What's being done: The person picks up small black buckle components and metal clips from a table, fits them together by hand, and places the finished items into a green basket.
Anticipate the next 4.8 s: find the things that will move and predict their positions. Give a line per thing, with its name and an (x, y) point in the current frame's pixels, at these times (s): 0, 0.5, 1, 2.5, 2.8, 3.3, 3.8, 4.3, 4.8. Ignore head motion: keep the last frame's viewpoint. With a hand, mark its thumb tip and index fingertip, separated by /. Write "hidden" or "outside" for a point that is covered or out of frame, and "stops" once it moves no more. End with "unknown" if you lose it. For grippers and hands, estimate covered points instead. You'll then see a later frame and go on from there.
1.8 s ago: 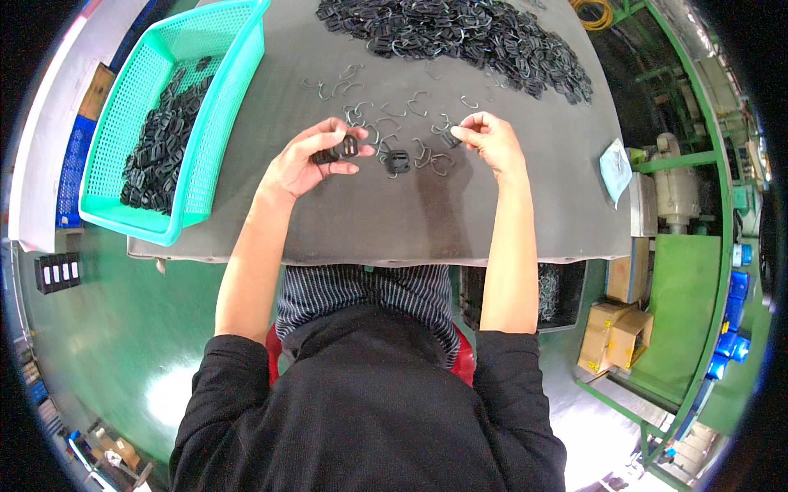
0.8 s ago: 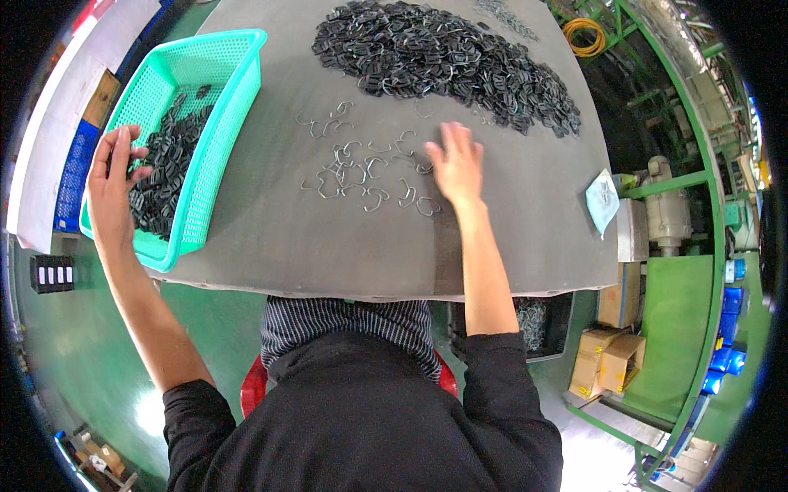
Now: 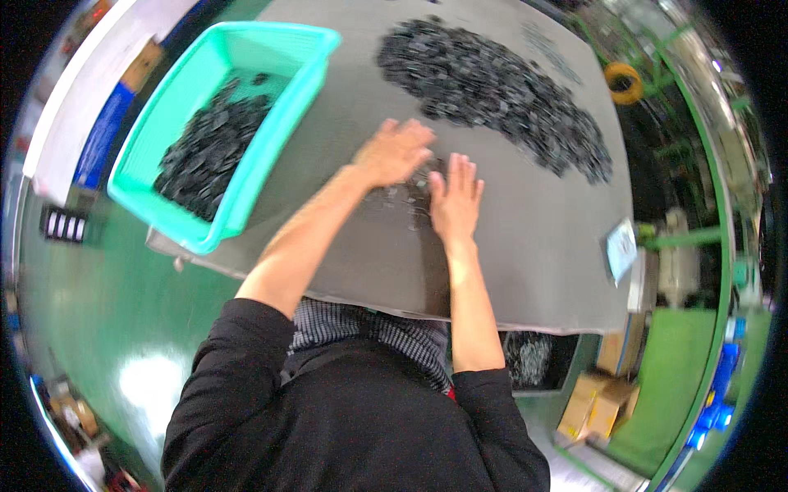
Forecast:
bunch of metal clips: (416, 187) (415, 214) (542, 285) hidden hidden hidden hidden hidden hidden
heap of black buckles and clips: (569, 141) (569, 141) (569, 141) (575, 162) (538, 190) (422, 178) (487, 205) hidden hidden
left hand: (423, 156)/(428, 135) (242, 177)/(254, 155) (231, 218)/(251, 190) (597, 150)/(590, 145) (553, 177)/(559, 168) (381, 151)/(388, 140) (414, 145)/(408, 119) (375, 135)/(366, 130) (385, 138)/(376, 141)
right hand: (433, 178)/(458, 156) (322, 231)/(321, 197) (530, 239)/(543, 223) (605, 153)/(598, 151) (570, 178)/(563, 178) (424, 176)/(453, 151) (519, 179)/(523, 168) (457, 163)/(449, 152) (433, 129)/(444, 110)

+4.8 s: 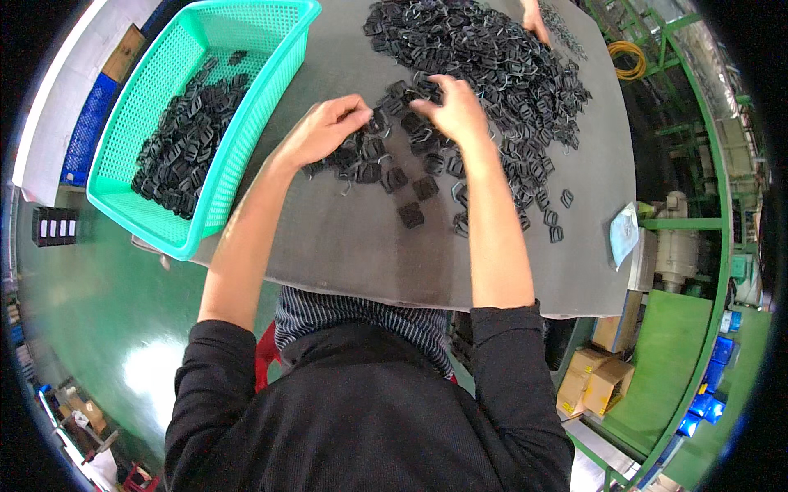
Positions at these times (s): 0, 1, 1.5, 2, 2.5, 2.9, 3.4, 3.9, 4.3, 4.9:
handful of black buckles: hidden (340, 102) (302, 111) (319, 98) (300, 123) (284, 148) (278, 155) hidden hidden hidden
handful of black buckles: hidden (395, 123) (365, 108) (396, 119) (409, 123) (384, 127) (336, 151) hidden hidden hidden
left hand: (370, 116)/(361, 119) (345, 101)/(346, 111) (306, 89)/(322, 99) (349, 98)/(330, 107) (343, 126)/(324, 121) (290, 124)/(298, 116) (288, 119)/(293, 127) (269, 162)/(260, 156) (308, 155)/(291, 136) (375, 122)/(354, 120)
right hand: (423, 102)/(435, 80) (386, 135)/(394, 118) (354, 118)/(376, 104) (378, 125)/(392, 118) (391, 95)/(391, 95) (373, 119)/(382, 124) (333, 166)/(331, 137) (203, 54)/(216, 35) (321, 150)/(322, 124) (444, 103)/(460, 109)

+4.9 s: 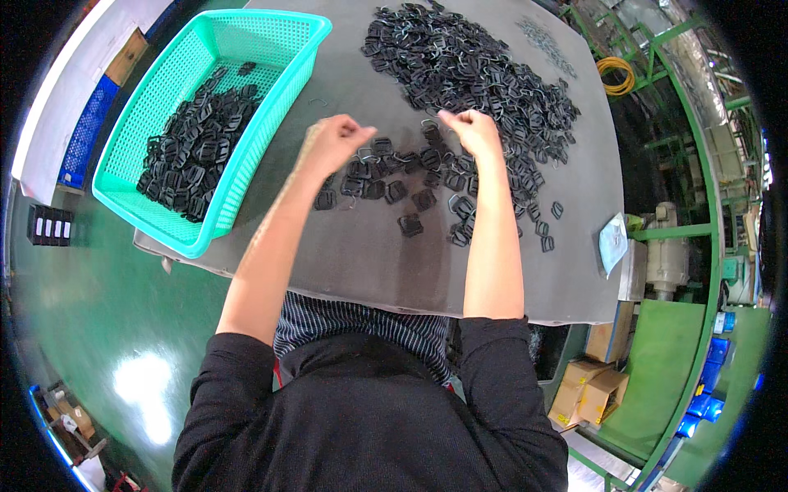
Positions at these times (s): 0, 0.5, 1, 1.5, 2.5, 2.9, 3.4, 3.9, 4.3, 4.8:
handful of black buckles: hidden (360, 131) (395, 157) (376, 146) (333, 146) hidden hidden hidden hidden hidden
handful of black buckles: hidden (429, 150) (496, 145) (446, 150) (406, 148) hidden hidden hidden hidden hidden
handful of black buckles: hidden hidden hidden hidden hidden hidden (320, 160) (349, 179) (287, 173) (312, 184)
handful of black buckles: hidden hidden hidden hidden hidden hidden (391, 146) (429, 182) (397, 195) (474, 190)
left hand: (375, 136)/(355, 134) (357, 121)/(361, 124) (400, 160)/(378, 152) (379, 142)/(369, 141) (338, 149)/(321, 142) (174, 88)/(159, 87) (328, 160)/(322, 154) (362, 184)/(337, 174) (295, 145)/(307, 144) (325, 189)/(321, 180)
right hand: (440, 119)/(455, 125) (426, 151)/(433, 140) (503, 128)/(496, 133) (441, 149)/(448, 149) (391, 167)/(399, 153) (223, 61)/(241, 20) (383, 158)/(388, 150) (424, 168)/(427, 171) (388, 202)/(407, 186) (486, 179)/(476, 175)

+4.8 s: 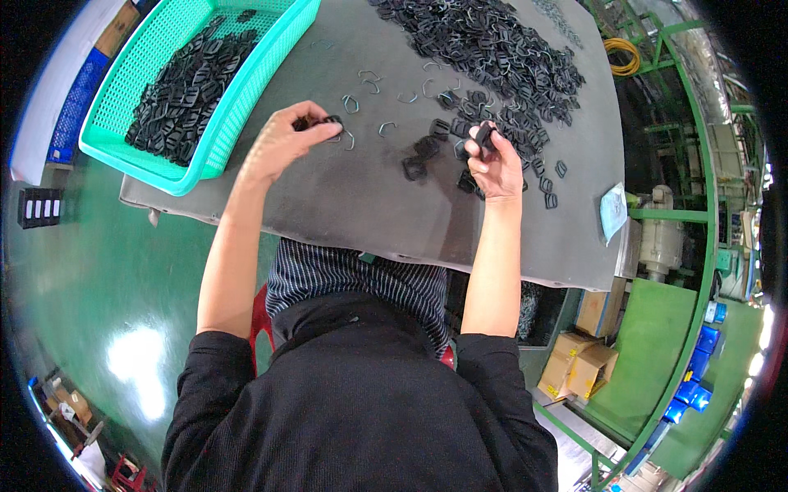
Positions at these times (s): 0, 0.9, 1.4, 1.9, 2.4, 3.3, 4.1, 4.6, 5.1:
black plastic buckle: (414, 167) (414, 167) (434, 155) (415, 133) hidden hidden hidden hidden hidden
handful of black buckles: (314, 123) (383, 135) hidden hidden hidden hidden hidden hidden hidden
handful of black buckles: (483, 139) (466, 103) (474, 104) (326, 26) hidden hidden hidden hidden hidden
handful of black buckles: hidden hidden hidden hidden hidden hidden (461, 84) (451, 120) (466, 110)
left hand: (328, 127)/(323, 120) (413, 127)/(413, 137) (421, 169)/(429, 140) (408, 148)/(403, 140) (240, 43)/(232, 22) (460, 129)/(460, 101) (424, 131)/(421, 119) (406, 80)/(401, 80) (383, 81)/(364, 74)
right hand: (495, 129)/(485, 124) (458, 99)/(462, 99) (459, 96)/(465, 98) (303, 22)/(312, 25) (486, 162)/(510, 130) (473, 100)/(485, 100) (455, 89)/(471, 90) (448, 126)/(464, 122) (450, 95)/(455, 99)

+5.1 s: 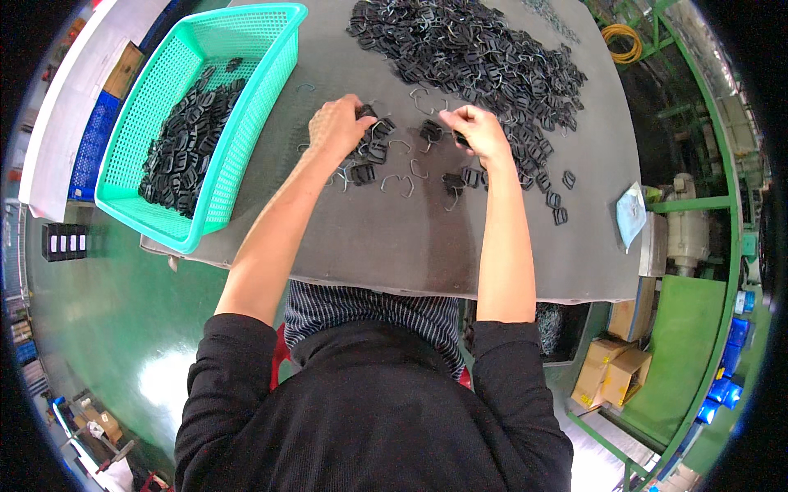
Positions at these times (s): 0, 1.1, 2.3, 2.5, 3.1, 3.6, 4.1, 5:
handful of black buckles: (364, 113) hidden (300, 137) (165, 89) hidden hidden hidden hidden
handful of black buckles: (461, 133) (400, 134) (433, 129) (278, 73) hidden hidden hidden hidden
handful of black buckles: hidden hidden hidden hidden (347, 182) (339, 159) (335, 152) (330, 159)
handful of black buckles: hidden hidden hidden hidden (407, 132) (454, 127) (461, 154) (529, 150)
left hand: (373, 115)/(354, 109) (342, 111)/(329, 111) (298, 105)/(308, 106) (157, 98)/(146, 96) (352, 184)/(344, 172) (347, 166)/(330, 153) (361, 154)/(355, 155) (353, 134)/(356, 142)
right hand: (441, 120)/(449, 122) (384, 151)/(394, 139) (410, 120)/(423, 127) (231, 75)/(253, 54) (410, 139)/(406, 122) (451, 118)/(443, 115) (457, 150)/(461, 147) (509, 152)/(529, 144)

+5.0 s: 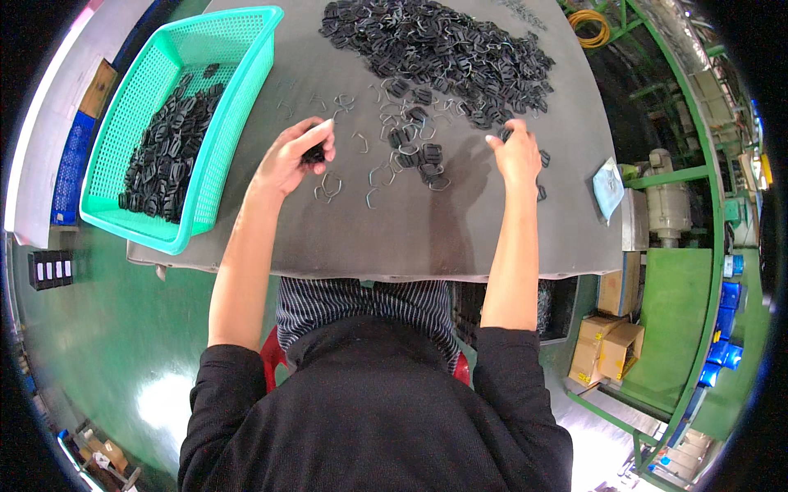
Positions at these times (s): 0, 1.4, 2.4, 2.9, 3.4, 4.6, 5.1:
handful of black buckles: (314, 151) (340, 106) hidden hidden hidden hidden hidden
handful of black buckles: (505, 134) (425, 119) hidden hidden hidden hidden hidden
handful of black buckles: hidden hidden (406, 147) (411, 143) (376, 160) hidden hidden
handful of black buckles: hidden hidden (463, 150) (441, 172) (467, 167) hidden hidden
bunch of metal clips: (369, 141) (369, 141) (369, 141) (369, 141) (369, 141) (385, 136) (349, 133)
left hand: (335, 126)/(338, 134) (344, 74)/(360, 86) (407, 141)/(393, 132) (409, 151)/(398, 135) (405, 147)/(403, 151) (320, 106)/(321, 88) (454, 117)/(458, 94)
right hand: (486, 137)/(504, 128) (427, 128)/(424, 112) (463, 147)/(459, 140) (441, 184)/(442, 165) (471, 166)/(472, 169) (415, 126)/(447, 106) (526, 164)/(552, 157)

